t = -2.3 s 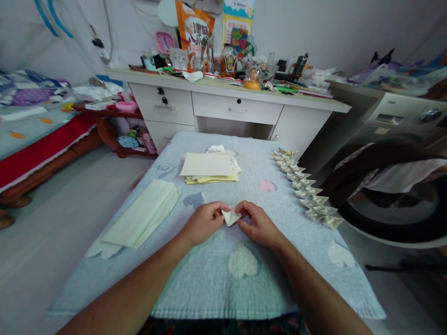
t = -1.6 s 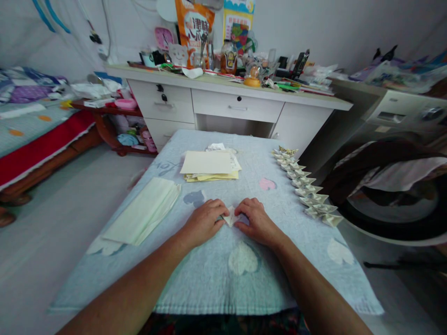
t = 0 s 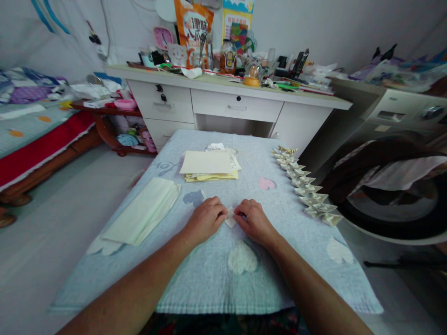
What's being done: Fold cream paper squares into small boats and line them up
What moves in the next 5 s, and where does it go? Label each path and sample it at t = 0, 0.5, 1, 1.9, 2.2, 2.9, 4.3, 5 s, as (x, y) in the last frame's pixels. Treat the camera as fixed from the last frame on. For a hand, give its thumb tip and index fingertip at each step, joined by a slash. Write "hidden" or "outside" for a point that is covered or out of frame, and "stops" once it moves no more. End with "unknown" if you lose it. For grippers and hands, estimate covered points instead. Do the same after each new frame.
left hand: (226, 216)/(227, 218) (225, 213)/(224, 217) (226, 212)/(223, 216) (225, 212)/(222, 215) (225, 212)/(221, 215) (224, 211)/(223, 212) (230, 213)/(233, 211) (228, 215)/(230, 208)
right hand: (235, 217)/(235, 218) (236, 214)/(240, 217) (236, 213)/(240, 217) (237, 213)/(238, 212) (235, 215)/(228, 217) (237, 221)/(229, 220) (241, 224)/(231, 223) (237, 216)/(239, 215)

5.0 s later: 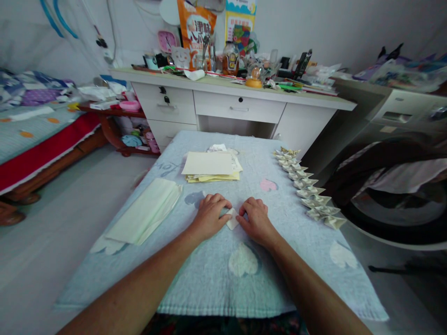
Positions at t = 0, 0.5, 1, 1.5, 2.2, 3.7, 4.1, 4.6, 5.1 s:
folded cream paper: (233, 219) (233, 215) (233, 215) (234, 214) (233, 215) (236, 209) (234, 213) (231, 221) (232, 220)
left hand: (229, 216)/(231, 209) (233, 213)/(231, 215) (233, 212)/(230, 215) (234, 214)/(232, 213) (233, 213)/(229, 213) (235, 215)/(233, 207) (230, 213)/(231, 214) (227, 223)/(230, 222) (229, 224)/(231, 225)

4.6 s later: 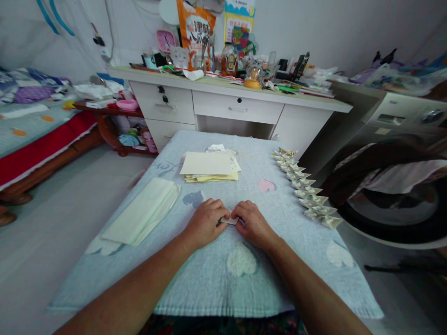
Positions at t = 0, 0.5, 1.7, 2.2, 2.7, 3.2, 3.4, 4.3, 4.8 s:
left hand: (226, 223)/(228, 222) (227, 224)/(229, 225) (226, 217)/(223, 223) (224, 217)/(221, 222) (224, 218)/(223, 215) (227, 214)/(232, 214) (226, 216)/(230, 213) (228, 217)/(231, 213) (232, 216)/(231, 214)
right hand: (240, 222)/(232, 221) (238, 221)/(232, 222) (235, 213)/(235, 216) (235, 211)/(237, 214) (235, 212)/(237, 214) (236, 210)/(237, 213) (239, 210)/(237, 212) (235, 217)/(234, 213) (234, 214)/(236, 217)

